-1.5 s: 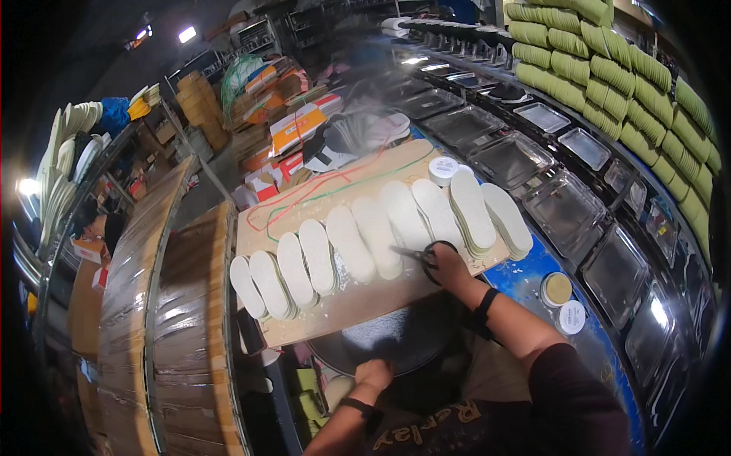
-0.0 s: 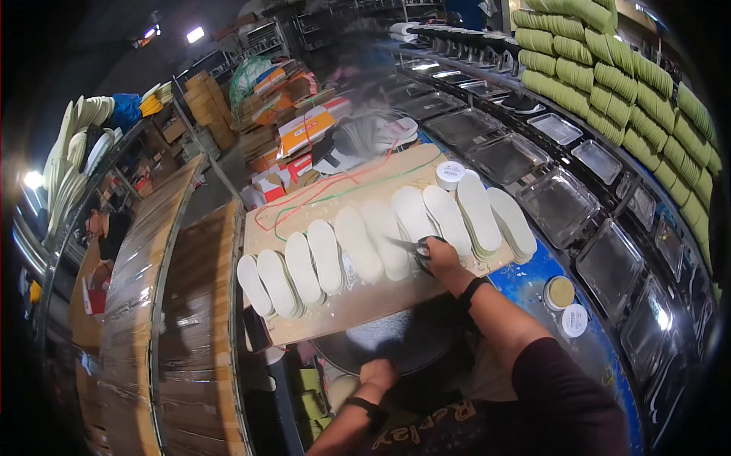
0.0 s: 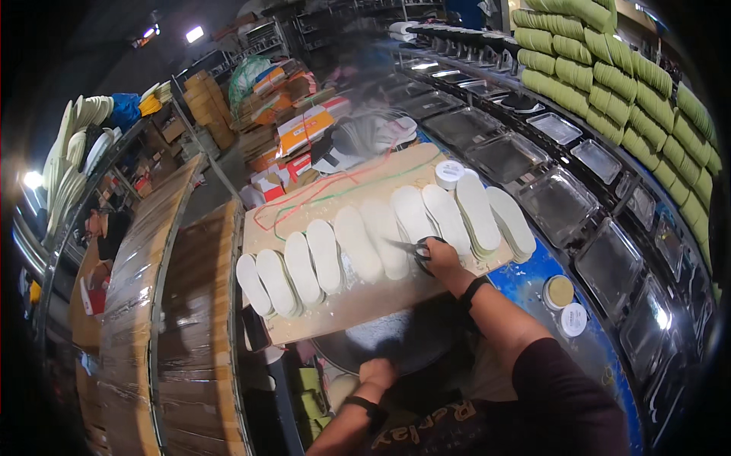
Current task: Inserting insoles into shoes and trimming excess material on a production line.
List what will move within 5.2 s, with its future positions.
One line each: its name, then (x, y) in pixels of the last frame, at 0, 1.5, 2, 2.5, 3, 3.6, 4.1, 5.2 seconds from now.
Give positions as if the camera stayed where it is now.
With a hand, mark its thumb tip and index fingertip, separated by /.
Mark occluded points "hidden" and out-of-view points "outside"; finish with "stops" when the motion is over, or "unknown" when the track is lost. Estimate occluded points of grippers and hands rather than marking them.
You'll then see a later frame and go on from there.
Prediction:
black scissors: (416, 251) (658, 364) (481, 362) (437, 383) (457, 366) (438, 376) (433, 392) (483, 368)
pair of black slip-on shoes: hidden (661, 358) (448, 328) (403, 342) (374, 360) (367, 400) (339, 389) (384, 349)
left hand: (396, 362)/(388, 366) (376, 357)/(367, 361) (396, 378)/(397, 377) (405, 349)/(394, 354) (363, 383)/(360, 371) (350, 415)/(344, 406) (351, 379)/(359, 370) (420, 392)/(405, 382)
right hand: (422, 252)/(426, 245) (656, 368)/(663, 365) (493, 364)/(495, 354) (451, 387)/(449, 377) (456, 375)/(468, 354) (439, 390)/(455, 372) (440, 406)/(450, 387) (482, 383)/(497, 369)

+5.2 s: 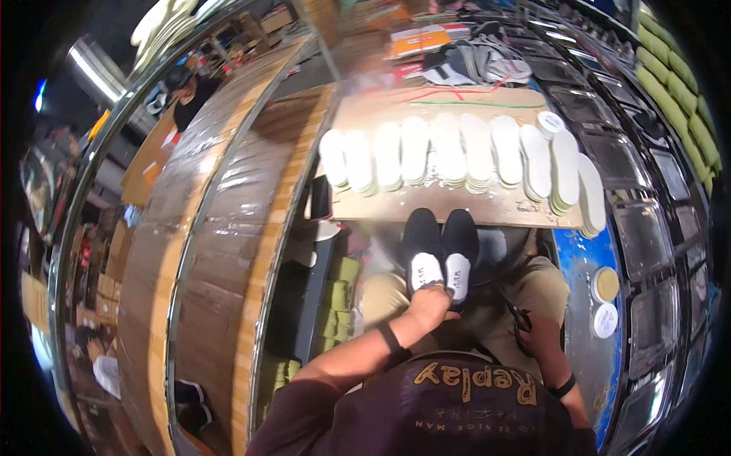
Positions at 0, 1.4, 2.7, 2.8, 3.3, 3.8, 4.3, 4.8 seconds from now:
black scissors: (517, 318) (630, 355) (560, 307) (499, 288) (476, 299) (494, 278) (485, 274) (576, 352)
pair of black slip-on shoes: hidden hidden (539, 261) (499, 250) (460, 253) (441, 273) (423, 293) (420, 255)
left hand: (454, 313)/(445, 297) (418, 290)/(426, 277) (442, 289)/(445, 284) (445, 289)/(445, 286) (459, 261)/(444, 264) (426, 270)/(433, 269) (418, 271)/(425, 276) (429, 243)/(438, 253)
right hand: (510, 332)/(527, 326) (627, 365)/(630, 359) (562, 308)/(570, 305) (515, 292)/(522, 290) (487, 312)/(488, 295) (484, 290)/(501, 277) (478, 289)/(496, 285) (575, 355)/(585, 347)

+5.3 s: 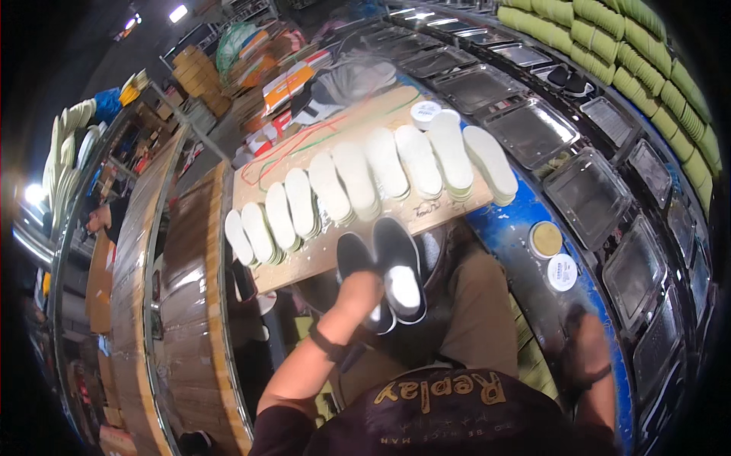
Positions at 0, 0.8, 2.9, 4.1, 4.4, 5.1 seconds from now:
pair of black slip-on shoes: (383, 274) (400, 279) (369, 281) (367, 282) (372, 278) (186, 252)
white insole: (450, 150) (444, 143) (359, 303) (359, 293) (365, 291) hidden
white insole: (490, 162) (482, 153) (397, 286) (396, 288) (401, 283) (191, 247)
left hand: (383, 284)/(379, 282) (447, 174)/(445, 171) (365, 313)/(366, 309) (372, 298)/(369, 293) (394, 286)/(383, 296) (179, 262)/(178, 258)
right hand: (570, 324)/(572, 322) (494, 198)/(497, 194) (404, 307)/(408, 304) (411, 322)/(412, 315) (418, 318)/(418, 313) (471, 308)/(471, 307)

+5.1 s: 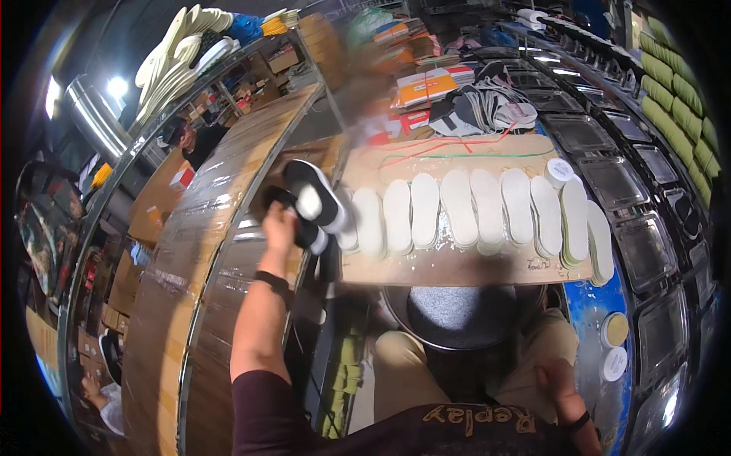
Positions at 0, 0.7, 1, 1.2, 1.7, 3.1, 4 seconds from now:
black scissors: hidden hidden (582, 441) (582, 441) (582, 441) hidden (588, 416)
pair of black slip-on shoes: (304, 206) hidden hidden hidden hidden (340, 210) (340, 210)
pair of black slip-on shoes: hidden hidden hidden hidden hidden (480, 313) (447, 318)
left hand: (289, 211)/(289, 207) (440, 362)/(450, 340) (437, 354)/(446, 335) (430, 351)/(439, 330) (438, 355)/(444, 336) (477, 364)/(485, 363) (452, 311)/(461, 308)
right hand: (540, 372)/(540, 370) (598, 374)/(599, 370) (641, 442)/(648, 435) unknown

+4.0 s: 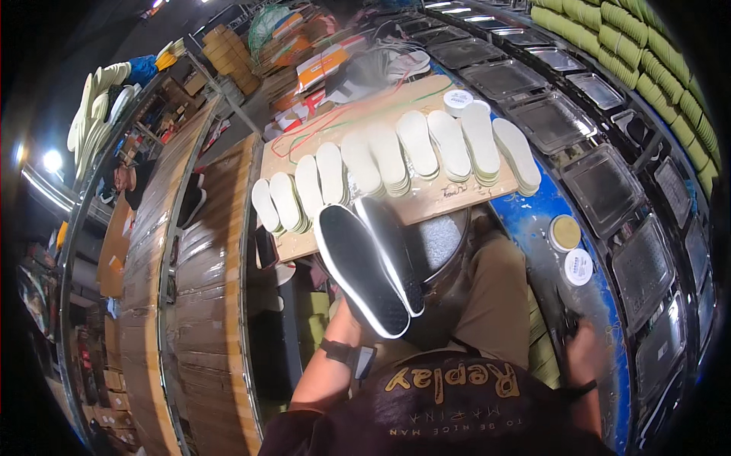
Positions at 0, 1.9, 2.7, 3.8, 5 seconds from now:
black scissors: (568, 323) hidden (578, 351) stops
pair of black slip-on shoes: (369, 266) (411, 259) (411, 259) (411, 259) (405, 257)
white insole: (417, 142) (417, 142) (421, 139) (394, 291) (401, 273)
white insole: (449, 145) (449, 145) (446, 138) (428, 280) (431, 257)
left hand: (372, 258)/(381, 253) (422, 192)/(423, 188) (406, 164)/(406, 163) (393, 338)/(395, 330) (370, 273)/(373, 274)
right hand: (569, 334)/(575, 320) (530, 247)/(531, 246) (447, 176)/(448, 175) (435, 325)/(434, 320) (419, 271)/(418, 269)

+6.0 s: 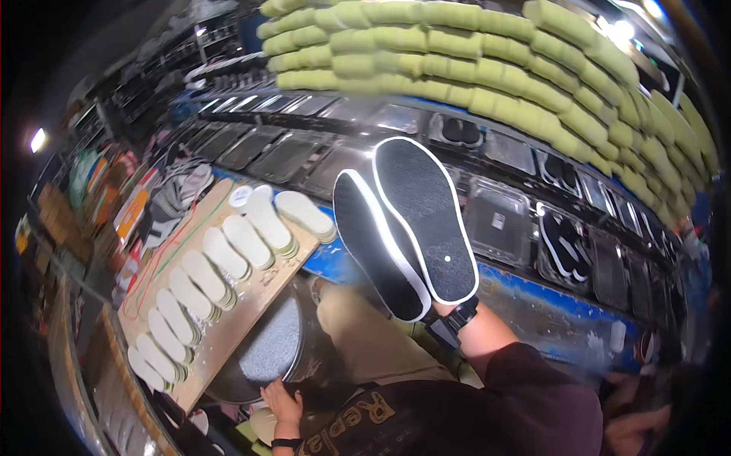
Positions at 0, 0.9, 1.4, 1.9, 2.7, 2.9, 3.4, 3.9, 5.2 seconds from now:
black scissors: (466, 310) (466, 310) (466, 310) (466, 310) (466, 310) (461, 307) (448, 302) (437, 309) (301, 380)
pair of black slip-on shoes: (407, 228) (595, 327) (596, 324) (583, 321) (583, 321) (583, 321) (583, 321) (583, 321) hidden
pair of black slip-on shoes: (564, 245) (564, 245) (564, 245) (546, 225) (254, 348) (264, 350) (262, 347) (238, 388) (217, 411)
left hand: (297, 394)/(280, 379) (265, 382)/(257, 373) (269, 387)/(256, 373) (288, 400)/(269, 381) (276, 388)/(272, 384) (267, 376)/(265, 374) (265, 364)/(263, 361) (243, 403)/(239, 397) (226, 405)/(226, 390)
right hand: (410, 239)/(390, 236) (591, 326)/(589, 329) (589, 307)/(591, 306) (539, 255)/(547, 249) (302, 377)/(296, 369) (355, 319)/(350, 317) (457, 310)/(457, 299) (448, 314)/(447, 301) (323, 387)/(323, 366)

